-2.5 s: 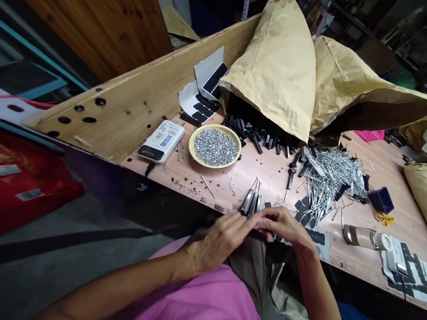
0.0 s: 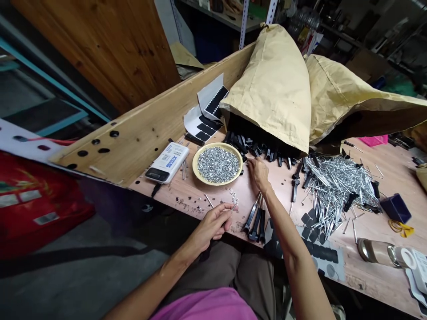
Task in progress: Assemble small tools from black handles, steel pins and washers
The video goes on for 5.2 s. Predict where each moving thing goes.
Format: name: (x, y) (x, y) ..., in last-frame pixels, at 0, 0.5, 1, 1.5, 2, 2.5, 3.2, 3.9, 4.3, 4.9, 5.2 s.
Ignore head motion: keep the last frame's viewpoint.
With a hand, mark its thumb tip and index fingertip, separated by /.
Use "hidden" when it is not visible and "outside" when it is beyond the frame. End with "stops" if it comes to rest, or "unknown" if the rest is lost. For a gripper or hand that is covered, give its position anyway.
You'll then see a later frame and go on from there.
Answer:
black-handled tool with steel pin: (220, 222) (223, 213) (244, 219) (251, 228) (264, 234) (268, 240) (274, 246) (273, 241) (272, 237) (250, 220) hidden
black-handled tool with steel pin: (294, 191) (294, 191) (294, 191) (294, 191) (294, 191) (294, 191) (294, 191) (294, 191) (294, 191) (292, 192) (275, 196)
left hand: (237, 210)/(235, 211) (240, 201)/(241, 197) (255, 212)/(258, 207) (263, 222)/(265, 215) (270, 232)/(269, 223) (273, 237)/(272, 232) (279, 241)/(278, 235) (282, 237)/(275, 237) (279, 233)/(274, 234) (251, 199)/(254, 202) (262, 218)/(271, 206)
right hand: (249, 162)/(246, 164) (247, 174)/(245, 174) (256, 201)/(261, 197) (263, 220)/(258, 214) (272, 225)/(267, 223) (275, 231)/(269, 228) (280, 234)/(275, 232) (281, 228)/(275, 223) (277, 224)/(271, 218) (292, 211)/(288, 213) (290, 218)/(286, 220)

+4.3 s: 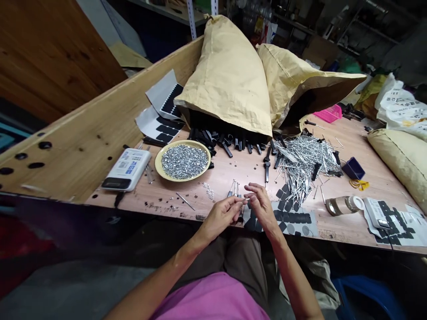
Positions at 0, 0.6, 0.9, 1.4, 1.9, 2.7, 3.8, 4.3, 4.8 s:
black-handled tool with steel pin: (238, 205) (226, 202) hidden hidden hidden (220, 200) stops
black-handled tool with steel pin: (267, 172) (266, 171) (248, 177) (193, 237) (185, 227) (201, 207) (214, 211) (218, 209) (222, 210)
left hand: (247, 202)/(247, 207) (227, 186)/(230, 188) (235, 196)/(242, 185) (209, 205)/(212, 212) (200, 200)/(200, 203) (212, 198)/(218, 190) (221, 207)/(230, 202) (226, 205)/(235, 199) (231, 206)/(240, 199)
right hand: (246, 197)/(243, 195) (268, 188)/(266, 191) (263, 192)/(260, 195) (219, 189)/(216, 190) (213, 193)/(212, 196) (215, 188)/(216, 191) (226, 198)/(227, 204) (233, 193)/(230, 198) (239, 198)/(234, 198)

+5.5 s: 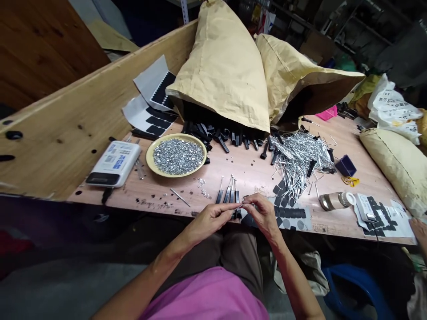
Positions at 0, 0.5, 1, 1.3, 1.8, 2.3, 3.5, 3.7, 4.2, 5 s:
black-handled tool with steel pin: (230, 212) (230, 212) (229, 213) (232, 214) (234, 216) (235, 215) (237, 213) (238, 212) (239, 214) (241, 209)
left hand: (235, 212)/(242, 205) (240, 208)/(245, 202) (245, 207)/(251, 201) (245, 210)/(248, 207) (245, 210)/(245, 214) (244, 212)/(248, 206) (245, 209)/(250, 205) (246, 209)/(250, 205) (249, 208)/(251, 209) (249, 199)/(249, 201)
right hand: (243, 205)/(240, 205) (248, 201)/(240, 201) (250, 198)/(244, 198) (247, 203)/(242, 204) (246, 204)/(241, 206) (249, 204)/(243, 203) (251, 201)/(246, 202) (253, 200)/(246, 199) (252, 200)/(249, 201) (255, 198)/(256, 197)

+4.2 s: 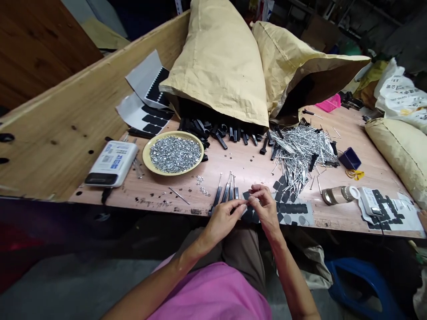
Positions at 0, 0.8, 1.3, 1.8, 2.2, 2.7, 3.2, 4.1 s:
black-handled tool with steel pin: (238, 211) (239, 205) (253, 218) (275, 232) (273, 227) (277, 231) (272, 230) (286, 237)
left hand: (247, 205)/(251, 205) (247, 196)/(248, 197) (262, 205)/(259, 204) (264, 238)/(263, 230) (253, 242)/(254, 243) (248, 235)/(249, 234) (248, 235)/(249, 234) (223, 199)/(226, 197)
right hand: (250, 196)/(248, 197) (253, 195)/(255, 193) (253, 216)/(247, 208) (273, 230)/(268, 229) (269, 230)/(266, 233) (268, 231)/(265, 234) (266, 230)/(263, 233) (285, 239)/(285, 236)

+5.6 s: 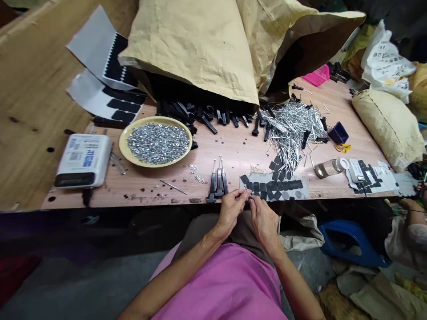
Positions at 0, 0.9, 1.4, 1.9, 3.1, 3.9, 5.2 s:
black-handled tool with steel pin: (251, 199) (247, 211) (244, 209) (265, 207) hidden hidden hidden
black-handled tool with steel pin: (225, 182) (225, 182) (225, 182) (225, 182) (230, 177) (262, 206) (251, 212)
right hand: (251, 200)/(248, 202) (246, 217)/(246, 220) (249, 212)/(249, 216) (266, 216)/(265, 218) (233, 180)/(230, 175) (262, 209)/(261, 212) (249, 216)/(247, 218)

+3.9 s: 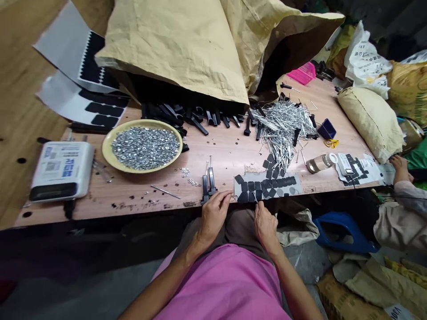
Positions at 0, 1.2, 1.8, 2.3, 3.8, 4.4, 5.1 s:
black-handled tool with steel pin: (258, 204) (247, 210) (247, 206) hidden hidden hidden hidden
black-handled tool with steel pin: (211, 180) (211, 180) (211, 180) (211, 180) (269, 203) (259, 205) (272, 205)
left hand: (228, 195)/(234, 194) (231, 196)/(236, 195) (209, 186)/(213, 184) (210, 189)/(203, 179) (214, 193)/(210, 181) (219, 193)/(216, 181) (208, 189)/(203, 177)
right hand: (258, 206)/(257, 209) (246, 214)/(244, 217) (244, 211)/(242, 213) unknown

